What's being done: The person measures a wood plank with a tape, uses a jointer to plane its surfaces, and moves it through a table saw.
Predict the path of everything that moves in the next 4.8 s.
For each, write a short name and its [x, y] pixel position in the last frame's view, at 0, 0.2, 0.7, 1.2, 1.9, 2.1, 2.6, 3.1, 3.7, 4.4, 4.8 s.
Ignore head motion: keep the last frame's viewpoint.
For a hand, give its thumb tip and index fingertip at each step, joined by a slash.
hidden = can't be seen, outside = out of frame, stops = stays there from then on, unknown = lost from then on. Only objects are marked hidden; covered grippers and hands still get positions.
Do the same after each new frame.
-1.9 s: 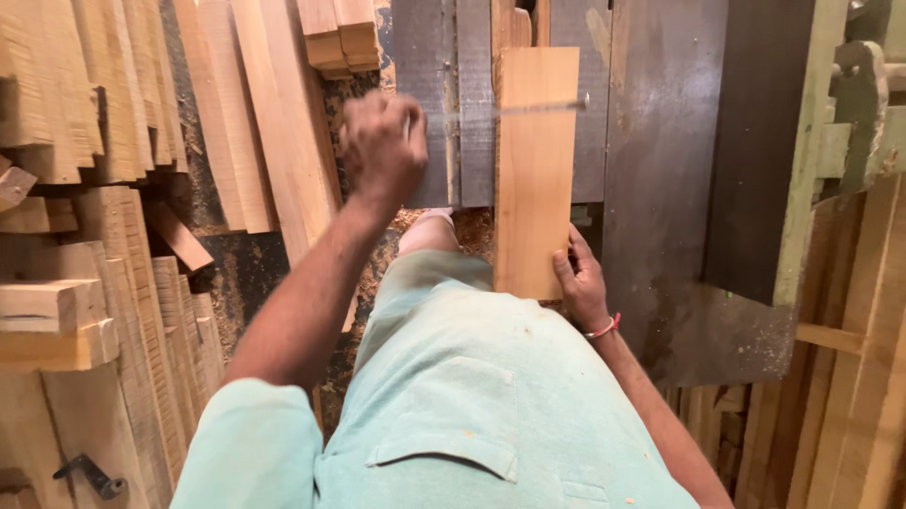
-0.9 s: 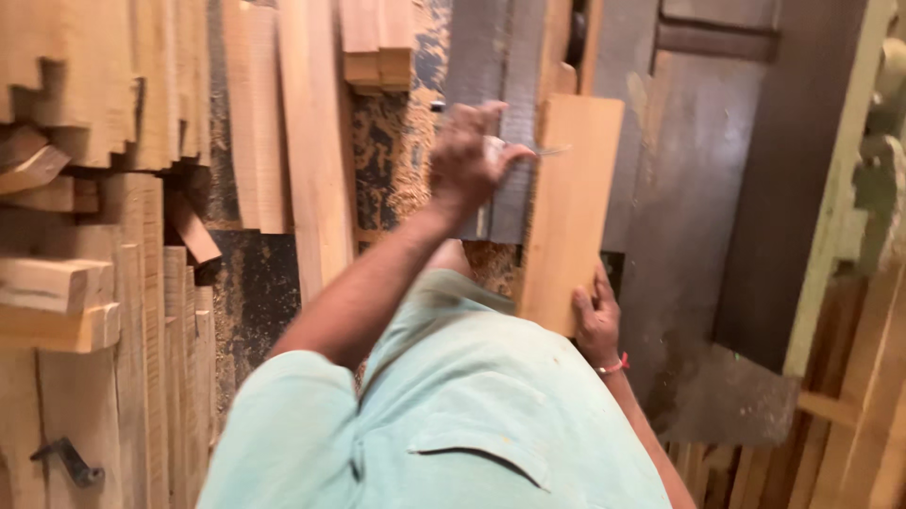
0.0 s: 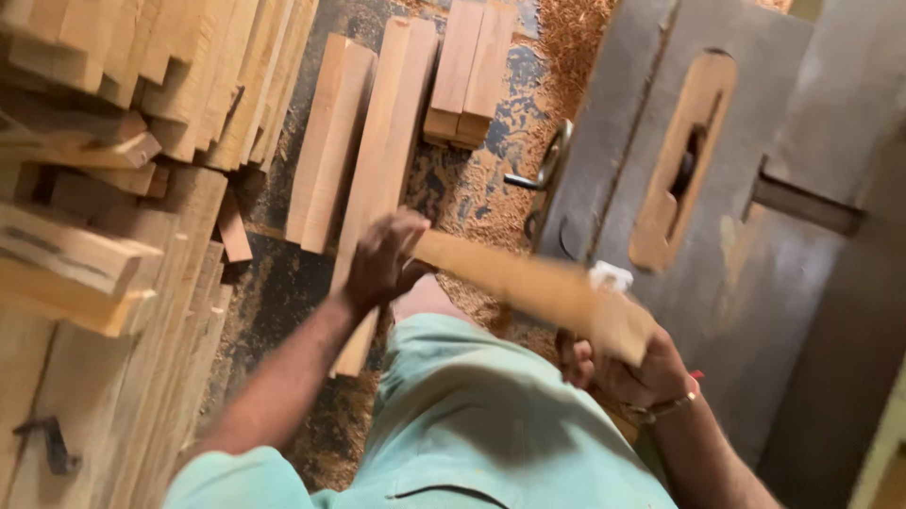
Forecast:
plain light wooden plank: [531, 287] [468, 228] [448, 136] [451, 142] [451, 141] [448, 145] outside stops
wooden plank with a dark streak: [57, 250] [57, 250] [57, 250] [57, 250] [57, 250] [57, 250] [57, 250] [57, 250] [57, 250] outside outside
left hand: [435, 264]/[424, 231] [410, 281]/[401, 267] [441, 182]/[420, 182] [447, 146]/[413, 139] [455, 156]/[423, 127] [453, 151]/[415, 128] [448, 193]/[423, 167] [395, 330]/[376, 312] outside outside outside
right hand: [626, 299]/[569, 299] [587, 263]/[563, 255] [591, 285]/[600, 255] [662, 447]/[646, 418] [656, 464]/[633, 437] [657, 461]/[633, 436] [665, 331]/[629, 310] [655, 262]/[666, 240] [381, 365]/[373, 323] [131, 357]/[100, 293] [116, 482]/[143, 420]

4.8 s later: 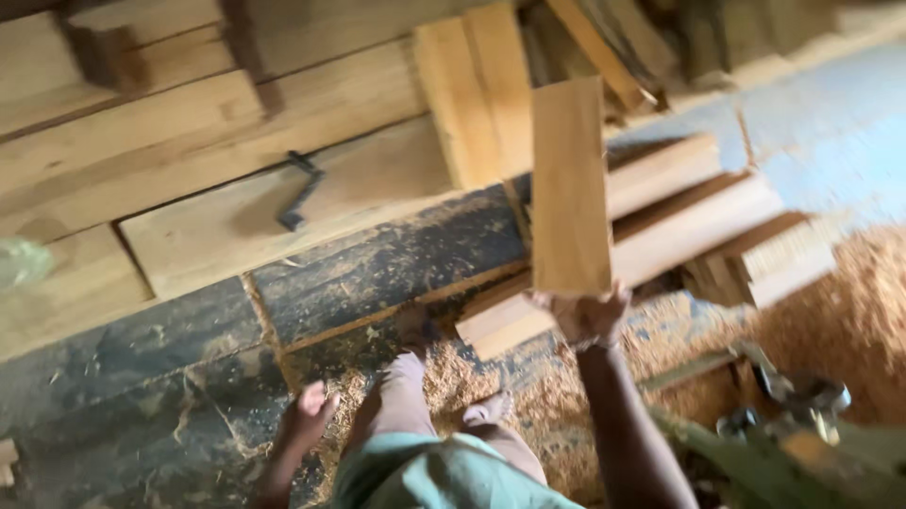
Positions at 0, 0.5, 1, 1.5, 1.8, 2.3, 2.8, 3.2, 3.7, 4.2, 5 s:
wooden plank with a dark streak: [571, 187] [663, 317] outside outside outside outside outside outside outside outside outside
left hand: [338, 393]/[320, 384] [631, 345]/[615, 307] outside outside outside outside outside outside outside outside outside
right hand: [600, 282]/[573, 252] [644, 471]/[675, 409] outside outside outside outside outside outside outside outside outside

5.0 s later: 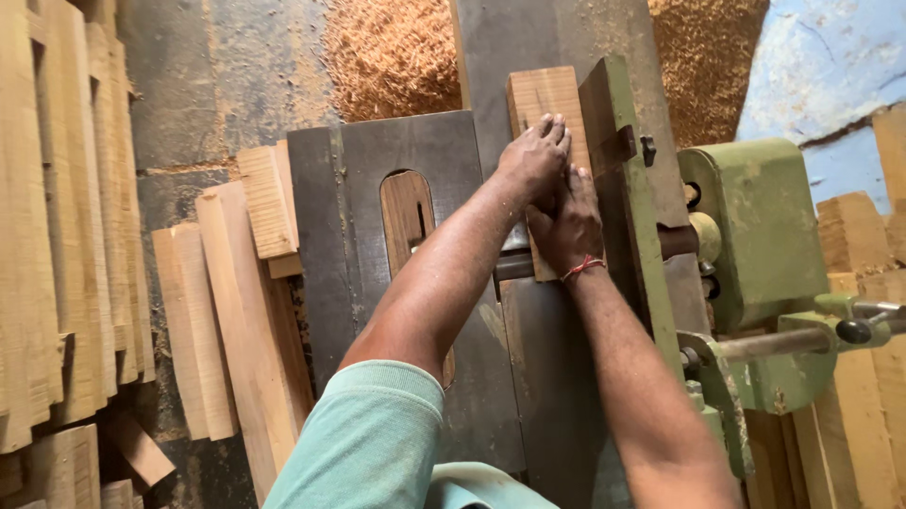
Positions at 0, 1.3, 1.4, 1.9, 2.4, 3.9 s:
wooden plank with a dark streak: [555, 173] [572, 278] [632, 390] outside outside [691, 380]
left hand: [555, 177]/[567, 128] [417, 499]/[404, 447] outside outside outside [691, 367]/[696, 318]
right hand: [526, 207]/[562, 167] [605, 371]/[560, 290] outside/[586, 395] outside outside [669, 449]/[728, 412]

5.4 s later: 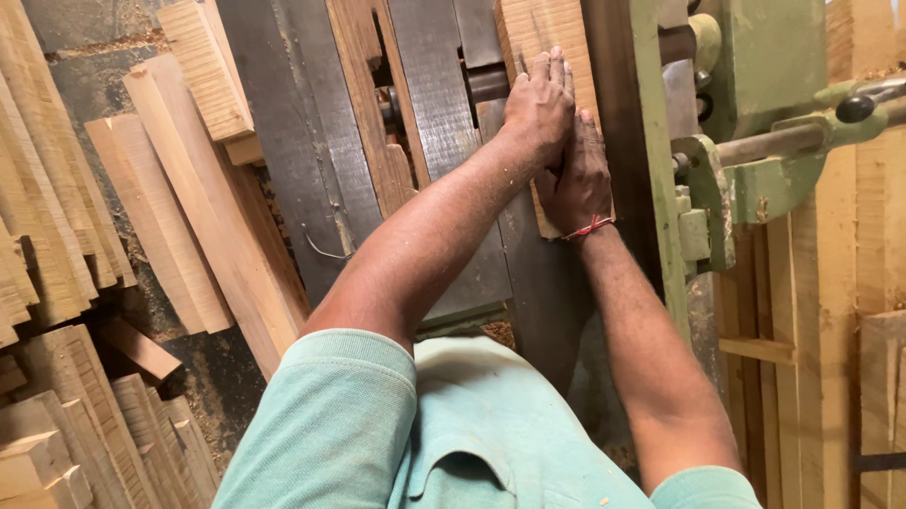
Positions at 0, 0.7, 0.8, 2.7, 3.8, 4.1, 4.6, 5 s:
wooden plank with a dark streak: [556, 110] [565, 94] [567, 91] [572, 113] [516, 52] [523, 162] [667, 179] [592, 262]
left hand: [557, 136]/[563, 60] [555, 131]/[566, 46] [560, 123]/[566, 46] [571, 93]/[572, 76] [433, 417]/[421, 361] [413, 322]/[392, 285] [625, 188]/[689, 140] [561, 317]/[597, 261]
right hand: [534, 163]/[579, 113] [533, 141]/[582, 87] [536, 136]/[585, 81] [544, 122]/[587, 72] [498, 93]/[524, 41] [569, 224]/[524, 200] [742, 253]/[662, 198] [686, 382]/[706, 312]

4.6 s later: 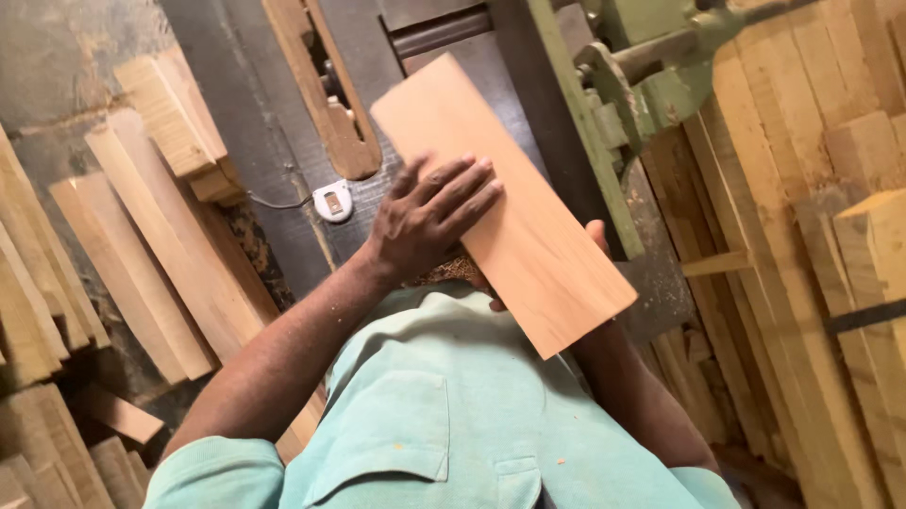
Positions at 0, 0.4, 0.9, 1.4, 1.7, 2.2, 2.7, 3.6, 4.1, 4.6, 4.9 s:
wooden plank with a dark streak: [503, 209] [463, 265] [428, 312] [463, 246] [483, 245] [554, 318] [483, 237] [497, 244] [493, 240] stops
left hand: [473, 215]/[492, 180] [441, 300]/[475, 270] [346, 287]/[425, 285] [491, 320]/[435, 237] [480, 274]/[468, 238] [528, 318]/[524, 329] [488, 280]/[479, 251] [522, 220]/[500, 183] [519, 215]/[497, 179] unknown
right hand: [560, 253]/[521, 229] [544, 351]/[552, 300] [514, 422]/[523, 363] [536, 322]/[508, 320] [562, 325]/[531, 309] [651, 378]/[628, 355] [551, 342]/[563, 309] [490, 286]/[524, 233] stops

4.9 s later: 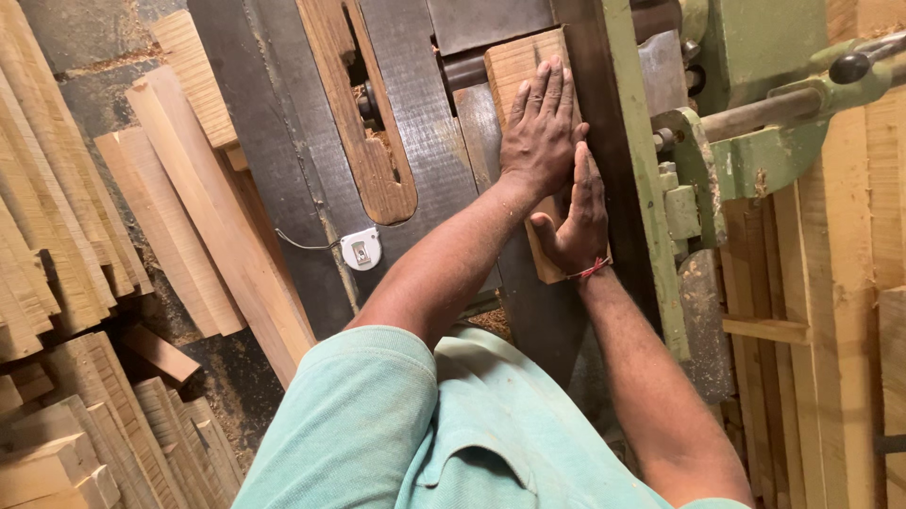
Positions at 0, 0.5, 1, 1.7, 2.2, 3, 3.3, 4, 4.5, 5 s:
wooden plank with a dark streak: [546, 154] [541, 156] [551, 151] [545, 152] [556, 143] [563, 134] [564, 133] [568, 125] stops
right hand: [527, 219]/[584, 146] [523, 219]/[578, 148] [525, 216]/[586, 146] [521, 215]/[581, 143] [528, 205]/[593, 133] [535, 196]/[600, 125] [534, 193]/[601, 122] [535, 179]/[601, 109] [533, 176]/[599, 109] [537, 170]/[602, 102]

